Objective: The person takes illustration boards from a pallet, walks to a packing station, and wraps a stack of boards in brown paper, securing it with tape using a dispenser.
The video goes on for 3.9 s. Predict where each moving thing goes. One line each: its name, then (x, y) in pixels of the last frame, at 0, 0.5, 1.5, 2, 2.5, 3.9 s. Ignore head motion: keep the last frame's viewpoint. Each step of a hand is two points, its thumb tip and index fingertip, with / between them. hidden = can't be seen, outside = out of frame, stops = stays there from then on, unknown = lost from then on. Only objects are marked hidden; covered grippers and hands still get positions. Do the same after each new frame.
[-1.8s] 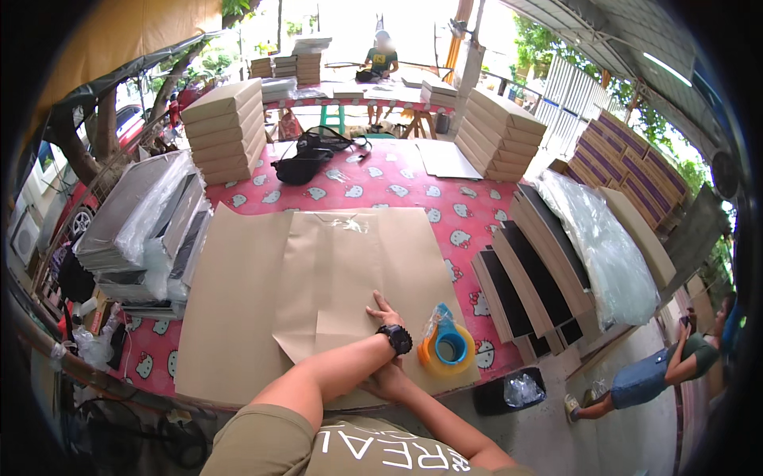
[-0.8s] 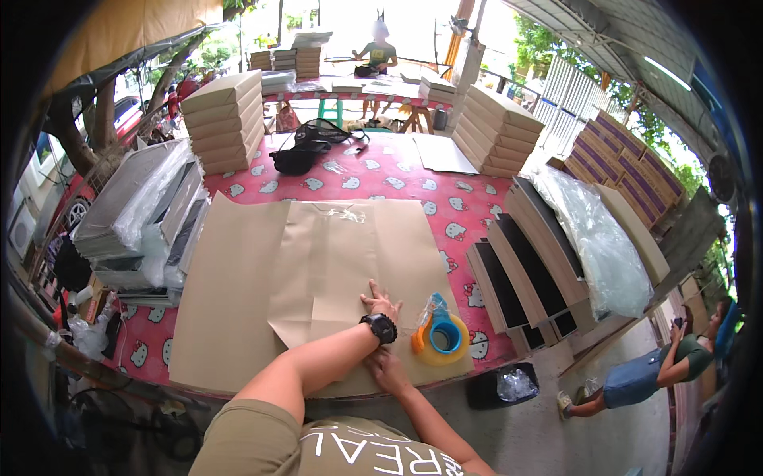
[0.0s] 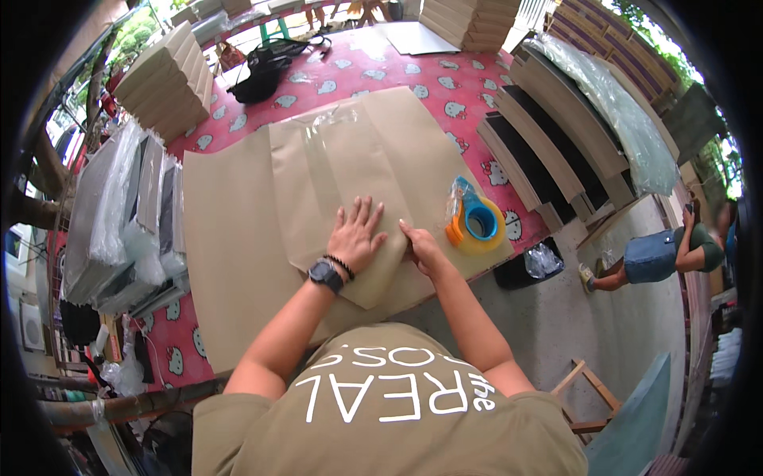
brown paper-wrapped stack of boards: (337, 190) (332, 186) (299, 203) (300, 208) (297, 210) (307, 199)
left hand: (382, 232)/(377, 202) (377, 229)/(372, 204) (291, 270)/(259, 245) (310, 285)/(266, 267) unknown
right hand: (400, 224)/(389, 232) (379, 286)/(375, 297) (314, 274)/(311, 237) (329, 293)/(313, 251) (318, 286)/(302, 248) (310, 310)/(316, 288)

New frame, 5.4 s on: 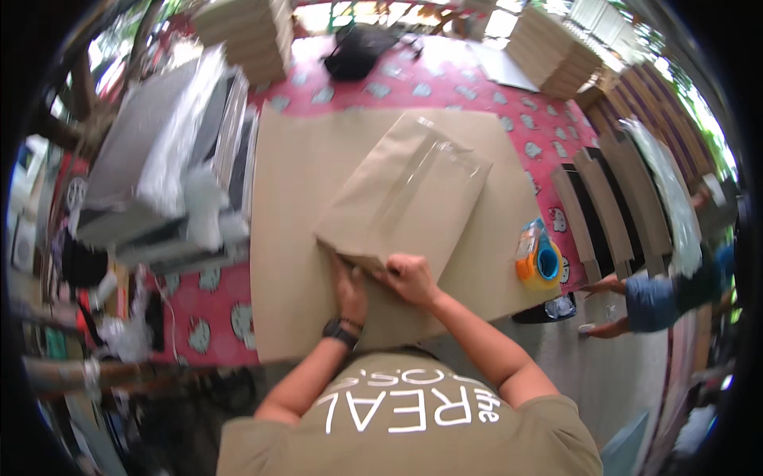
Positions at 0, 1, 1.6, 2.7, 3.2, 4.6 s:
brown paper-wrapped stack of boards: (405, 194) (408, 203) (415, 242) (396, 188) (414, 199) (412, 202)
blue and orange tape dispenser: (539, 257) (539, 255) (376, 212) (431, 236) (479, 265) (533, 245)
left hand: (360, 267)/(335, 251) (381, 248)/(358, 230) (396, 241)/(340, 250) (398, 250)/(357, 225) (393, 237)/(367, 211) (405, 276)/(405, 273)
right hand: (381, 271)/(397, 271) (528, 265)/(546, 247) (369, 204)/(375, 165) (396, 231)/(406, 214) (438, 262)/(445, 237) (515, 382)/(506, 372)

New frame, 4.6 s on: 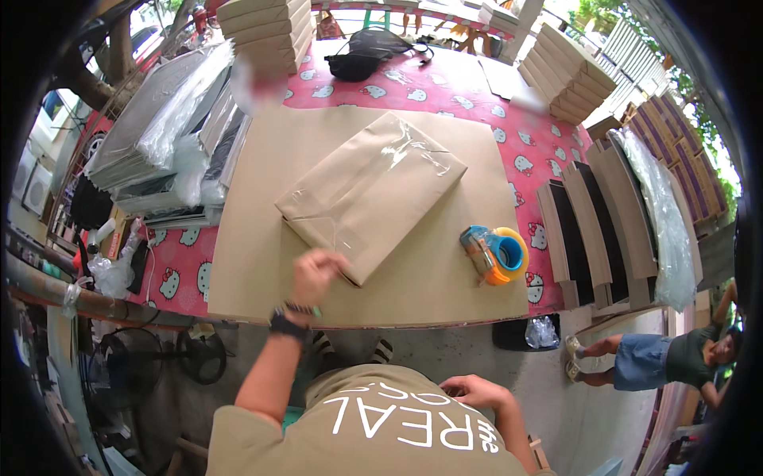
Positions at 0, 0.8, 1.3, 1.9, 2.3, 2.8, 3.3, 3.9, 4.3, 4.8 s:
left hand: (337, 263)/(339, 262) (346, 372)/(349, 364) (319, 384)/(322, 378) (273, 355)/(267, 348) (238, 303)/(225, 295) (272, 303)/(271, 303) (294, 371)/(297, 362) (228, 374)/(235, 369) (211, 410)/(219, 403) (203, 403)/(210, 399)
right hand: (448, 398)/(442, 386) (403, 384)/(401, 376) (352, 441)/(352, 435) (342, 389)/(346, 387) (332, 364)/(330, 359) (295, 338)/(279, 317) (362, 387)/(362, 376) (263, 345)/(258, 337) (233, 342)/(228, 334) (255, 269)/(254, 263)

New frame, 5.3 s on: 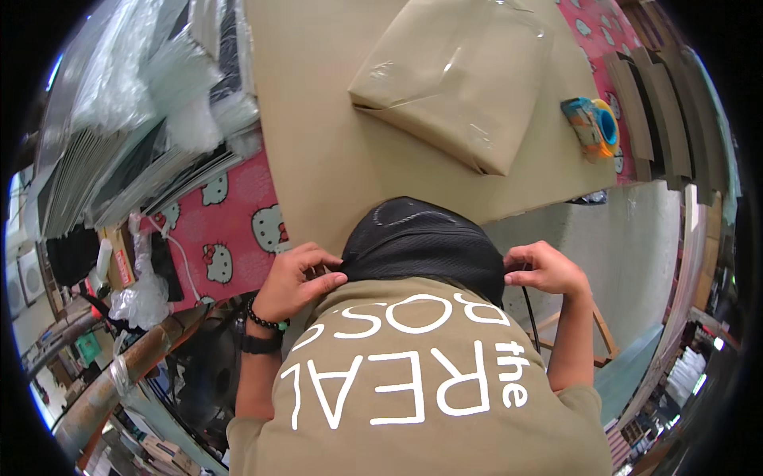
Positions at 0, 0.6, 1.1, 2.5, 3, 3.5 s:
left hand: (341, 278)/(338, 263) (303, 276)/(295, 269) (403, 261)/(418, 239) (389, 227)/(380, 213) (395, 215)/(393, 199) (398, 196)/(400, 195)
right hand: (506, 275)/(504, 265) (440, 259)/(425, 244) (503, 295)/(494, 281) (443, 231)/(427, 227) (429, 208)/(415, 198) (444, 207)/(427, 197)

